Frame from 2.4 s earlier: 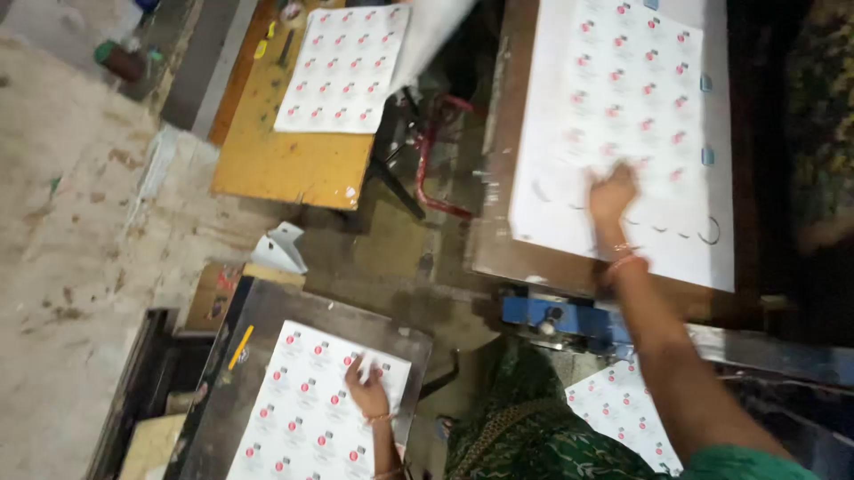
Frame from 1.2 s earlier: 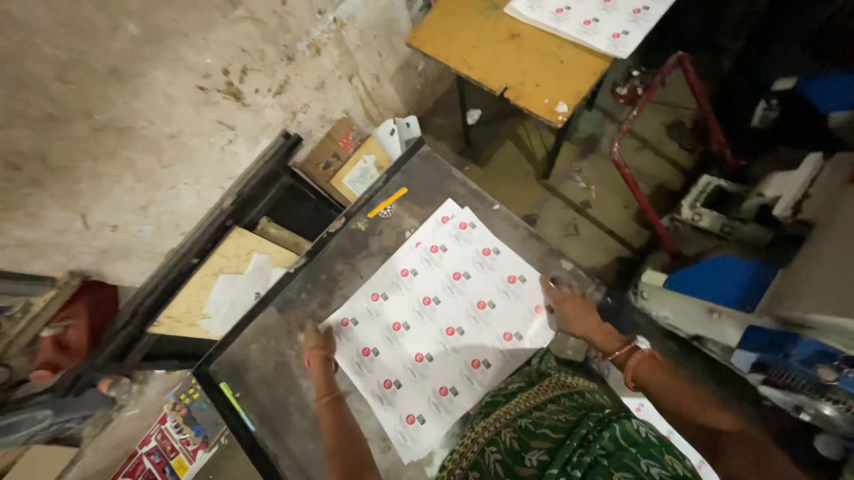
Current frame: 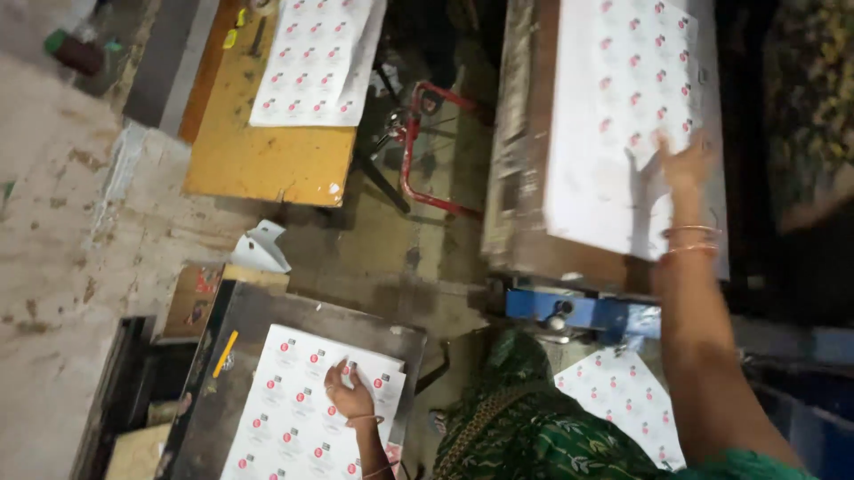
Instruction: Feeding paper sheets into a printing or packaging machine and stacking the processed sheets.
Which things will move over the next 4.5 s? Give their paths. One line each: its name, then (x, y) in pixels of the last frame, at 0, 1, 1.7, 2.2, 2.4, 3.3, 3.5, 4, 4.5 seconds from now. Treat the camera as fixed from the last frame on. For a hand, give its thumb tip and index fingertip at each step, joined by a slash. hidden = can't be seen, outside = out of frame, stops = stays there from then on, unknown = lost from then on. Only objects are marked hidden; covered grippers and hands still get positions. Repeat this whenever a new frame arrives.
white printed label sheet: (646, 77) (326, 457) (338, 439) (316, 419) (316, 419) hidden hidden hidden hidden
white printed label sheet: hidden hidden hidden (814, 85) (730, 70) (298, 461) (298, 460) (300, 468) outside
left hand: (351, 366)/(343, 359) outside (271, 479)/outside (345, 374)/(328, 366) (364, 351)/(349, 343) outside outside (262, 470)/(268, 476) (362, 382)/(347, 374)
right hand: (657, 138)/(707, 127) (431, 401)/(394, 377) (450, 361)/(429, 328) (603, 221)/(610, 197) (695, 137)/(792, 115) (408, 376)/(388, 361) (425, 387)/(400, 353) (444, 354)/(431, 324) (497, 297)/(501, 270)

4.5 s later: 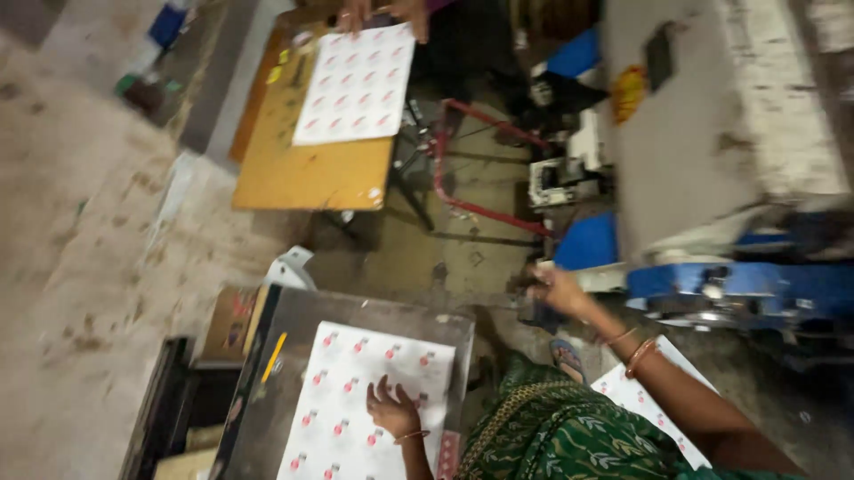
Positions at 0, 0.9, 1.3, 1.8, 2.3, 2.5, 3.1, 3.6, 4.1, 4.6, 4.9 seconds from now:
white printed label sheet: hidden (430, 254) (347, 440) (367, 419) (368, 419) (368, 416) (368, 416) (370, 413) (381, 419) (371, 404) (371, 404)
left hand: (397, 384)/(383, 376) (376, 336)/(371, 343) outside outside outside outside (287, 479)/outside (297, 465)/(277, 472) (307, 463)/(283, 475) (385, 377)/(372, 373) (436, 325)/(426, 317)
right hand: (529, 293)/(530, 268) (447, 347)/(442, 323) (433, 396)/(418, 377) (462, 383)/(420, 342) (433, 382)/(420, 356) (391, 464)/(361, 438) (385, 399)/(378, 365) (444, 360)/(436, 326) (461, 347)/(454, 326) (522, 336)/(521, 333) (534, 295)/(539, 297)

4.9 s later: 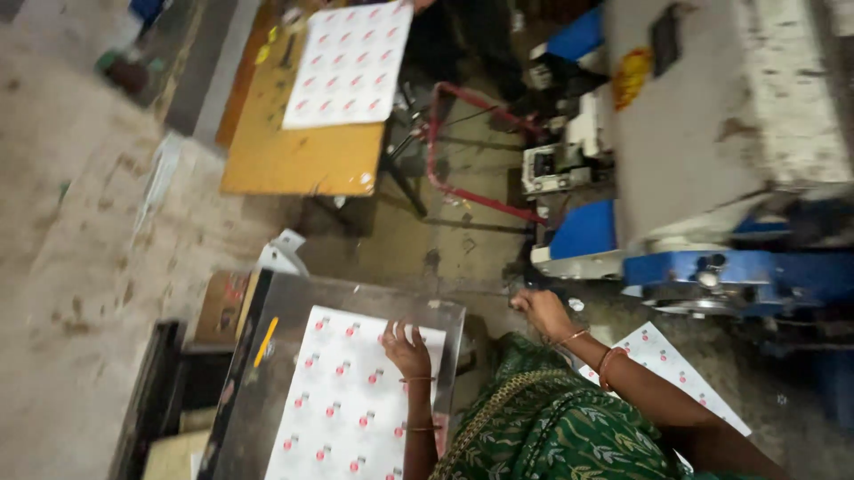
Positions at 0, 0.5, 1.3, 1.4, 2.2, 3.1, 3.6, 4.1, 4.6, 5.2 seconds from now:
white printed label sheet: (629, 60) (629, 60) (339, 380) (342, 411) (372, 413) (316, 469) (316, 469) hidden hidden hidden
white printed label sheet: hidden hidden hidden hidden hidden (614, 88) (364, 352) (345, 444) (349, 425) (350, 404)
left hand: (412, 327)/(402, 319) (413, 314)/(405, 306) (290, 468)/(279, 469) outside (287, 470)/(267, 476) (415, 342)/(405, 331) (325, 413)/(319, 428) outside (279, 473)/outside (397, 337)/(385, 329)
right hand: (514, 299)/(519, 301) (672, 116)/(707, 98) (409, 365)/(397, 350) (420, 391)/(401, 374) (394, 392)/(374, 355) (558, 175)/(592, 151) (423, 355)/(409, 342) (445, 386)/(422, 350) (456, 362)/(439, 327) (817, 116)/(804, 118)

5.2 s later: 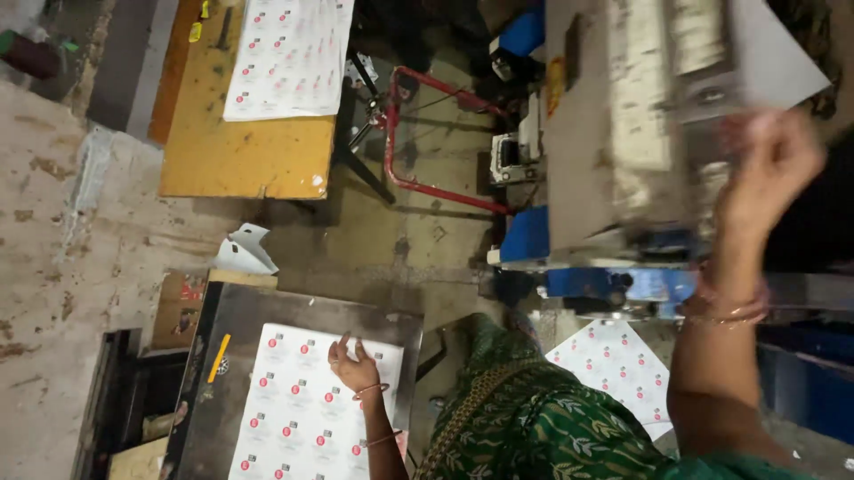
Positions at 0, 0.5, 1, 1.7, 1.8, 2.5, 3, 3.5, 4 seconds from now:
white printed label sheet: (777, 56) (487, 167) (293, 415) (294, 446) (290, 444) (291, 408) (291, 408) hidden hidden
white printed label sheet: hidden hidden hidden hidden hidden (714, 55) (460, 185) (299, 426) (322, 418)
left hand: (360, 344)/(347, 337) (413, 317)/(406, 306) outside (261, 477)/(246, 479) outside (353, 329)/(338, 322) (399, 291)/(393, 280) outside outside
right hand: (735, 119)/(726, 119) (467, 225)/(481, 209) (381, 378)/(369, 370) (417, 360)/(396, 327) (416, 361)/(395, 328) (677, 125)/(673, 141) (419, 265)/(422, 241) (384, 387)/(371, 377) (425, 349)/(400, 312)

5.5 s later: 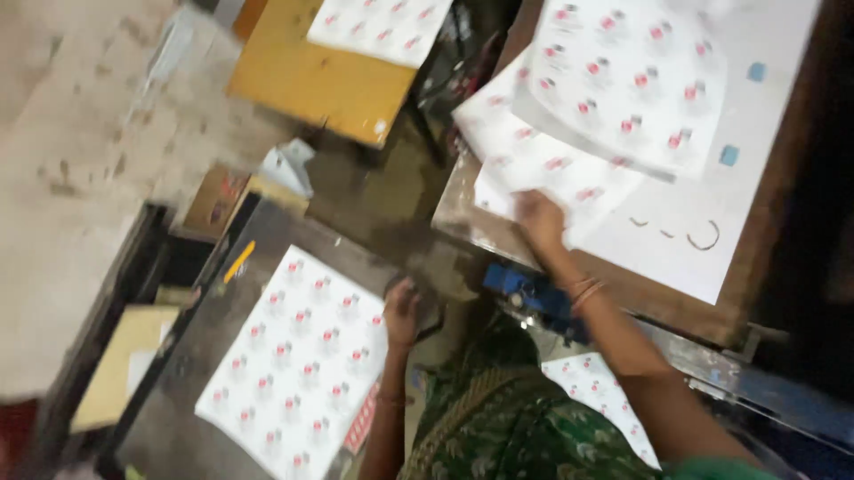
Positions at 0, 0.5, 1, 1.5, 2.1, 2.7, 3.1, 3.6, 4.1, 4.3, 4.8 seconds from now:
white printed label sheet: (554, 163) (294, 356) (316, 367) (309, 347) (309, 347) (309, 347) hidden hidden hidden hidden hidden
white printed label sheet: hidden hidden hidden hidden (798, 82) (396, 243) (307, 370) (338, 352) (313, 363) stops
white printed label sheet: hidden hidden hidden hidden hidden (615, 81) hidden hidden hidden hidden (737, 76)
left hand: (418, 290)/(405, 276) (270, 396)/(264, 398) (247, 399)/(230, 396) (278, 358)/(259, 357) (351, 290)/(339, 280) (331, 296)/(329, 302) (264, 421)/(260, 426) (246, 395)/(243, 388) (335, 327)/(320, 318) (363, 303)/(350, 293) (383, 310)/(375, 297)
right hand: (519, 204)/(522, 200) (403, 339)/(392, 324) (447, 321)/(426, 283) (463, 308)/(456, 284) (748, 146)/(852, 129) (409, 310)/(402, 289) (408, 355)/(391, 330) (440, 316)/(427, 283) outside/(417, 396) (680, 388)/(618, 356) (671, 158)/(683, 147)

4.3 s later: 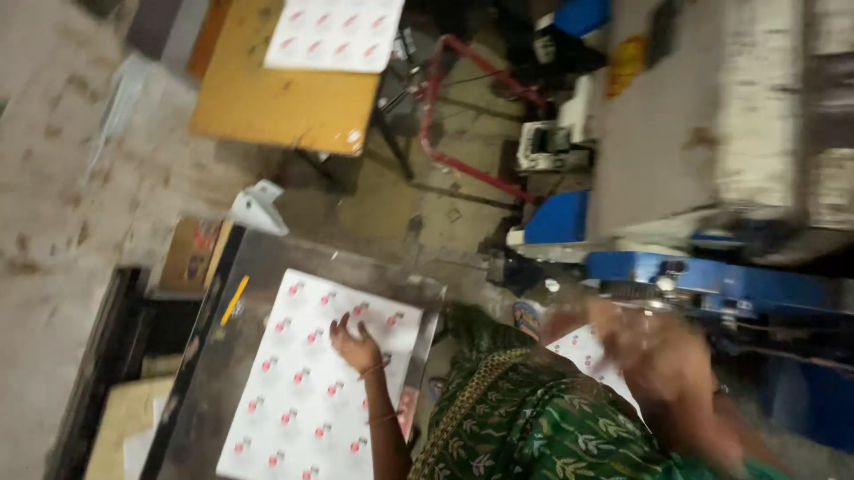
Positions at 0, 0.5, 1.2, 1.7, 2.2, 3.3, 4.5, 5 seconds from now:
white printed label sheet: hidden (659, 50) (278, 445) (292, 447) (283, 420) (283, 420) hidden hidden
white printed label sheet: hidden hidden hidden hidden hidden (401, 245) (310, 408) (324, 363)
left hand: (359, 324)/(344, 316) (379, 326)/(369, 315) (271, 475)/(265, 477) (247, 447)/(243, 448) (294, 392)/(276, 393) (348, 314)/(347, 319) (254, 430)/(237, 432) (374, 301)/(362, 291)
right hand: (659, 314)/(601, 301) (623, 138)/(631, 126) (403, 358)/(388, 344) (440, 352)/(405, 317) (461, 322)/(451, 299) (409, 321)/(400, 297) (442, 336)/(427, 302) (627, 182)/(637, 161)

